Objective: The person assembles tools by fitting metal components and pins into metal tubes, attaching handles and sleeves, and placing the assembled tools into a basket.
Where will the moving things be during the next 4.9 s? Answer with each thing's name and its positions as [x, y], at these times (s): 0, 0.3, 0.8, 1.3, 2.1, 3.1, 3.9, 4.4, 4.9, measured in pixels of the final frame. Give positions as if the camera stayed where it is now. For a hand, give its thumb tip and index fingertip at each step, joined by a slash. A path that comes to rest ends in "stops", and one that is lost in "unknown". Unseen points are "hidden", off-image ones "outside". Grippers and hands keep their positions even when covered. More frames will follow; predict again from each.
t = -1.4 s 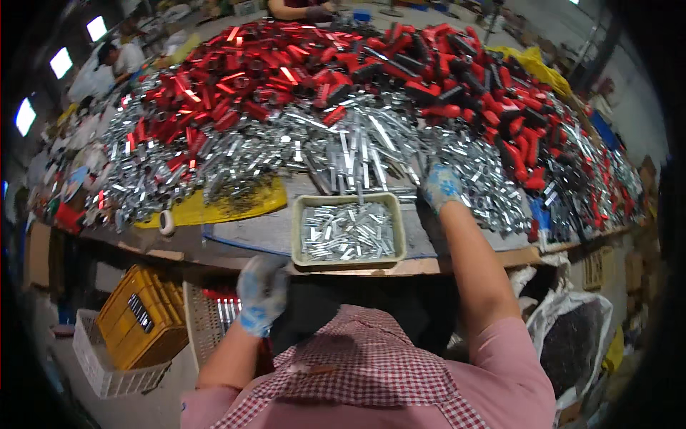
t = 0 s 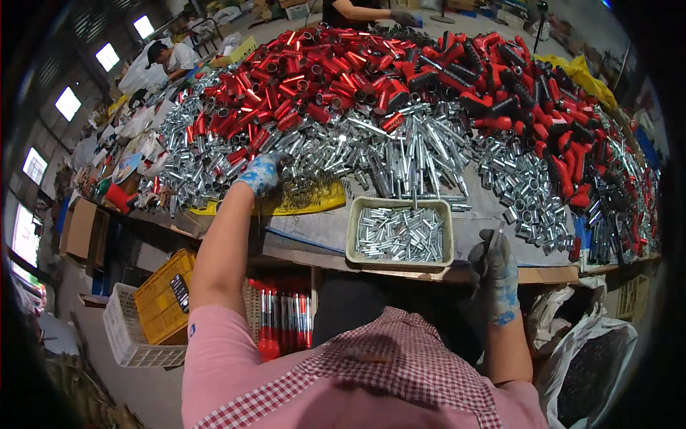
slim steel rod: [492, 250] [464, 263] [475, 261] [459, 278] [432, 300] hidden hidden hidden hidden
short silver metal tube: hidden [246, 144] [389, 211] [415, 252] [402, 267] [411, 296] [496, 214] [454, 255] [452, 263]
left hand: [281, 175]/[284, 160] [252, 151]/[245, 145] [382, 210]/[387, 195] [413, 247]/[408, 230] [400, 266]/[391, 244] [408, 305]/[402, 280] [398, 242]/[408, 217] [402, 255]/[412, 233] [417, 261]/[426, 243]
right hand: [498, 246]/[480, 242] [470, 249]/[458, 241] [472, 272]/[456, 259] [459, 279]/[443, 290] [431, 310]/[429, 298] [425, 316]/[420, 300] [487, 221]/[486, 214] [469, 278]/[467, 259] [471, 277]/[470, 249]

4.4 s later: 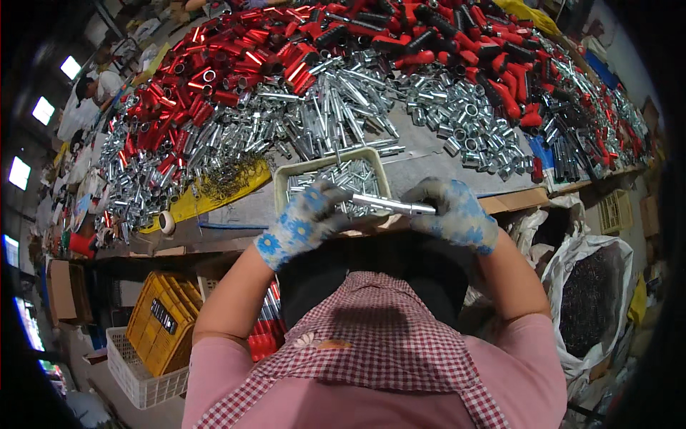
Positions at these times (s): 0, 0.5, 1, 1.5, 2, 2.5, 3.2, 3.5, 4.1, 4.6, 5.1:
short silver metal tube: [392, 205] [393, 214] [407, 203] [420, 168] [417, 173] [425, 162] [389, 254] hidden hidden hidden hidden
wide dark chrome tube: hidden hidden hidden hidden hidden [326, 138] [337, 247] [347, 267] [366, 246] [363, 258] [366, 278]
left hand: [339, 218]/[342, 193] [355, 221]/[360, 199] [396, 222]/[393, 197] [422, 78]/[405, 78] [401, 82]/[397, 80] [332, 135]/[331, 138] [308, 228]/[304, 233] [331, 245]/[337, 259] [317, 203]/[308, 198] [308, 187]/[305, 177] [351, 251]/[348, 249]
right hand: [414, 225]/[408, 205] [417, 224]/[410, 194] [411, 220]/[405, 187] [423, 185]/[419, 175] [421, 185]/[422, 173] [433, 179]/[431, 165] [385, 265]/[384, 245] [358, 281]/[363, 246] [384, 267]/[390, 242] [383, 278]/[389, 249] [368, 294]/[370, 260]

